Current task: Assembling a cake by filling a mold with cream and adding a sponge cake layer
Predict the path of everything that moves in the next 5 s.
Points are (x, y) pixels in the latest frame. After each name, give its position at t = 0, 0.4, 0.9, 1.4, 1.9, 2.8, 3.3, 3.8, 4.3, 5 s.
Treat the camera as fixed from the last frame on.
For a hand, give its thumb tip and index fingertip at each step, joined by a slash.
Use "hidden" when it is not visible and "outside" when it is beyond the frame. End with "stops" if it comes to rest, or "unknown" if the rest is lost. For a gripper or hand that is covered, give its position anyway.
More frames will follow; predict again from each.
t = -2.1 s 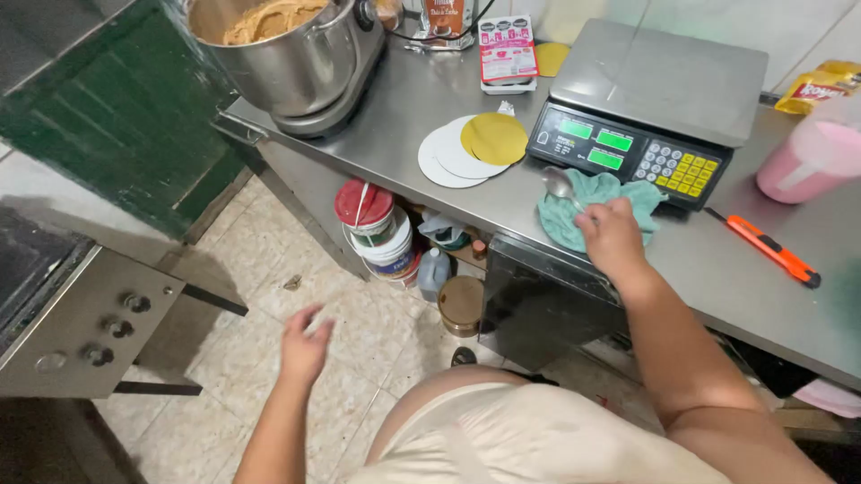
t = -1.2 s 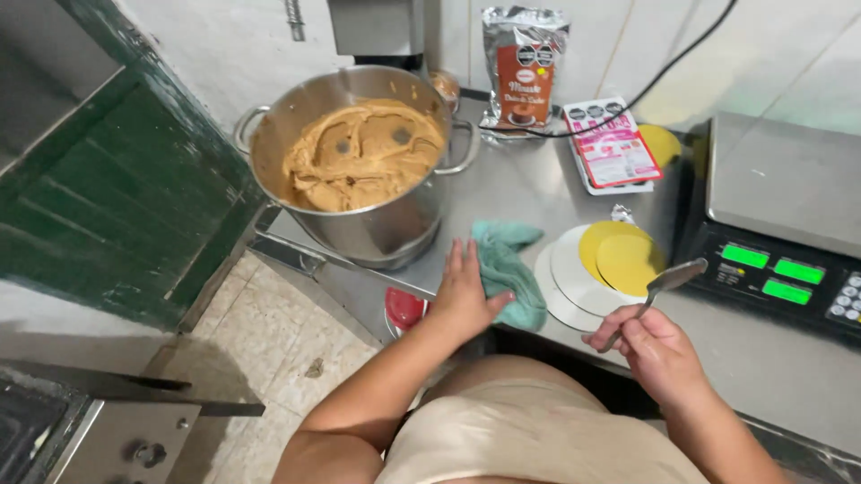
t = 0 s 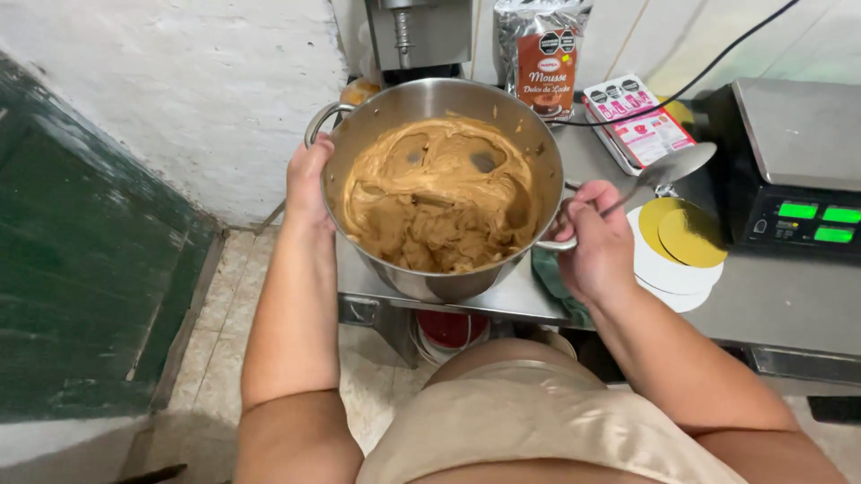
metal spoon: (643, 183) (657, 244) outside outside hidden hidden hidden hidden hidden hidden
steel mixing bowl: (441, 188) (462, 218) (755, 358) outside outside outside outside outside outside outside
left hand: (334, 144)/(333, 140) (375, 199)/(335, 190) (622, 389)/(588, 421) outside outside outside outside outside outside outside
right hand: (571, 204)/(579, 195) (595, 259)/(595, 247) outside outside outside outside outside outside outside outside

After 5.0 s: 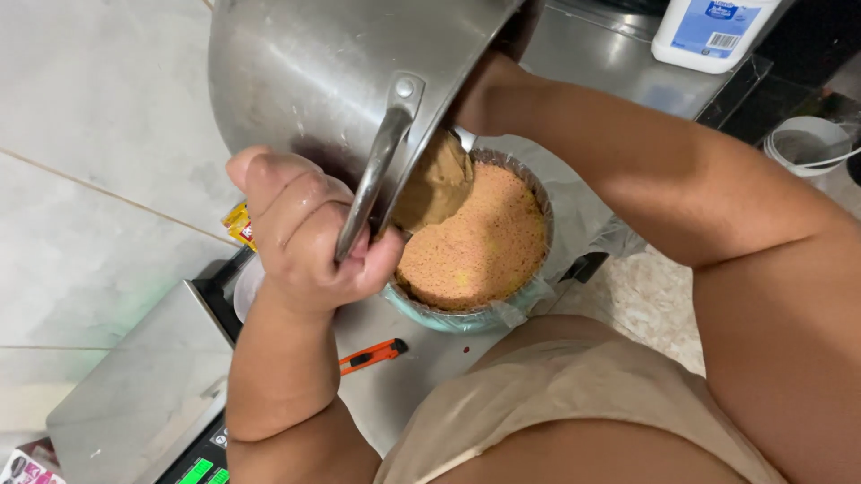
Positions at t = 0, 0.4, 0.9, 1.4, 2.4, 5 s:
metal spoon: hidden (468, 170) hidden hidden (475, 170) (534, 160)
steel mixing bowl: (366, 87) (355, 99) (340, 85) (341, 82) (311, 91) outside
left hand: (367, 209)/(339, 245) (337, 204)/(303, 247) (341, 201)/(308, 241) (325, 186)/(303, 220) (305, 160)/(278, 194) outside
right hand: (472, 103)/(464, 107) (535, 182)/(476, 180) (477, 103)/(439, 105) (474, 157)/(444, 169) (515, 164)/(491, 164) (576, 168)/(575, 156)

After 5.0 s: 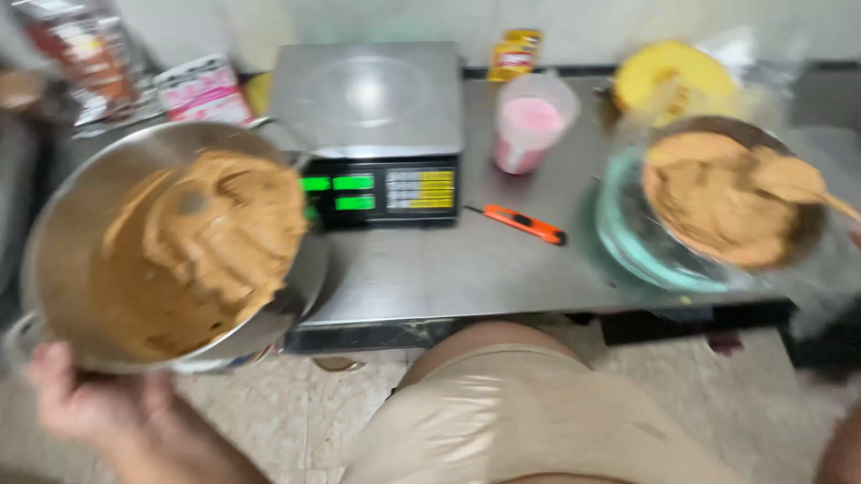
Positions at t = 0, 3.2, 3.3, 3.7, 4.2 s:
metal spoon: (815, 192) (756, 194) (763, 189) (832, 145) (838, 158)
green cloth: hidden hidden (208, 414) (459, 314) (507, 297)
steel mixing bowl: (172, 245) (205, 239) stops
right hand: (856, 223)/(855, 216) (780, 188)/(772, 185) (784, 184)/(773, 179) outside outside

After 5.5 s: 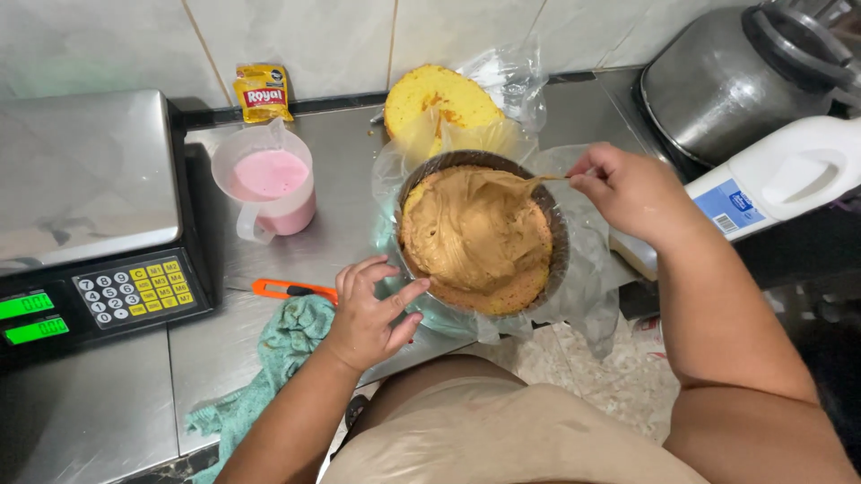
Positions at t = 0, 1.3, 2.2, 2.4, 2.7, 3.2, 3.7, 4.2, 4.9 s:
metal spoon: (534, 181) (495, 183) (522, 175) (493, 180) (488, 208) (478, 264) (495, 242) (556, 245) (573, 234)
turquoise cake turntable: (437, 307) (435, 308) (443, 312) (446, 316) (449, 316) (444, 316) (406, 279) (417, 288) (476, 327)
left hand: (420, 315)/(430, 282) (422, 321)/(432, 287) (422, 322)/(437, 294) (423, 319)/(438, 295) (420, 319)/(436, 295) (416, 313)/(426, 285) (490, 353)/(499, 321) (494, 330)/(497, 320) (451, 354)/(468, 315)
right hand: (572, 180)/(574, 177) (514, 183)/(520, 181) (543, 181)/(548, 178) (508, 187)/(517, 187) (480, 225)/(470, 225) (498, 271)/(502, 265) (515, 252)/(520, 249) (580, 247)/(579, 239) (613, 233)/(611, 241)

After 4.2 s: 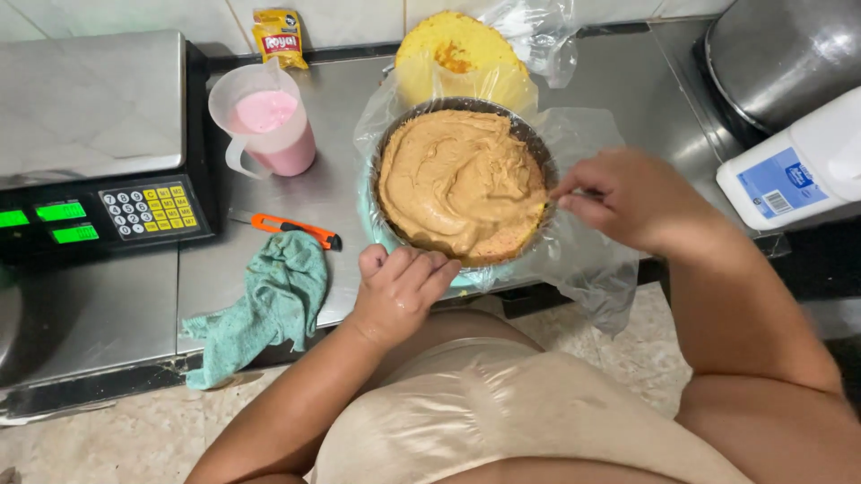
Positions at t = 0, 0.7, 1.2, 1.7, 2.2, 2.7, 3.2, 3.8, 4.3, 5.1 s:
metal spoon: (535, 200) (557, 191) (527, 224) (512, 218) (551, 208) (558, 190) (562, 149) (532, 168) (495, 223) (470, 221)
turquoise cake turntable: (379, 229) (438, 275) (375, 228) (373, 223) (368, 216) (371, 213) (370, 219) (377, 229) stops
left hand: (447, 277)/(456, 269) (405, 295)/(425, 260) (477, 283)/(485, 273) (446, 282)/(452, 273) (402, 260)/(413, 262) (389, 257)/(417, 251) (384, 256)/(414, 252) (408, 275)/(422, 267) (420, 283)/(433, 271) (420, 287)/(434, 271)
right hand: (559, 204)/(562, 196) (598, 191)/(599, 201) (554, 236)/(558, 236) (540, 216)/(540, 220) (575, 201)/(573, 197) (597, 176)/(583, 177) (598, 137)/(589, 136) (549, 180)/(548, 179) (519, 221)/(514, 218) (493, 219)/(486, 215)

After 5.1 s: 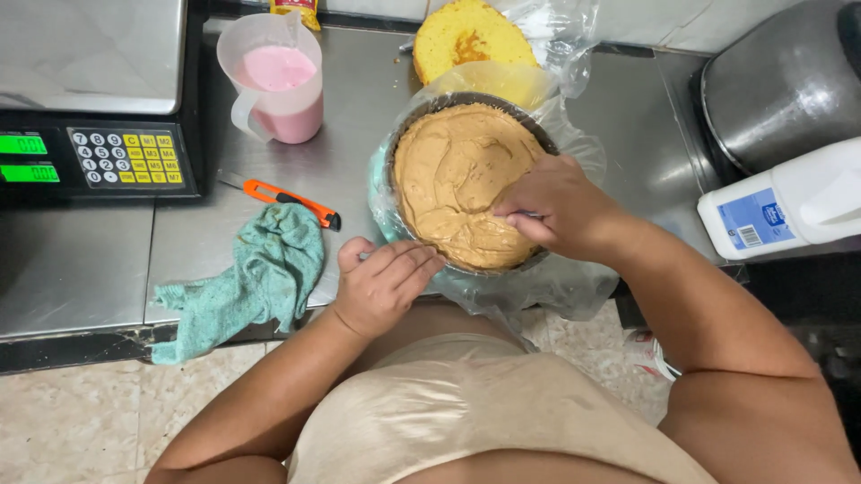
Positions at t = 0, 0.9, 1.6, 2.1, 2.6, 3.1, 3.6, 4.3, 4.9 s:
metal spoon: (482, 212) (506, 118) (480, 134) (531, 128) (542, 127) (462, 134) (477, 199) (477, 125) (493, 113)
turquoise cake turntable: (383, 208) (381, 205) (410, 243) (403, 237) (411, 235) (423, 253) stops
left hand: (426, 275)/(440, 260) (436, 264)/(454, 262) (377, 124)/(355, 109) (375, 144)/(370, 152) (338, 216)/(324, 198) (388, 127)/(392, 75) (352, 129)/(366, 79) (362, 140)/(361, 89) (369, 144)/(366, 94)
right hand: (506, 214)/(498, 209) (538, 122)/(530, 121) (488, 140)/(492, 136) (560, 136)/(566, 136) (565, 144)/(561, 135) (484, 151)/(476, 141) (503, 210)/(487, 202) (500, 132)/(482, 122) (510, 116)/(499, 112)

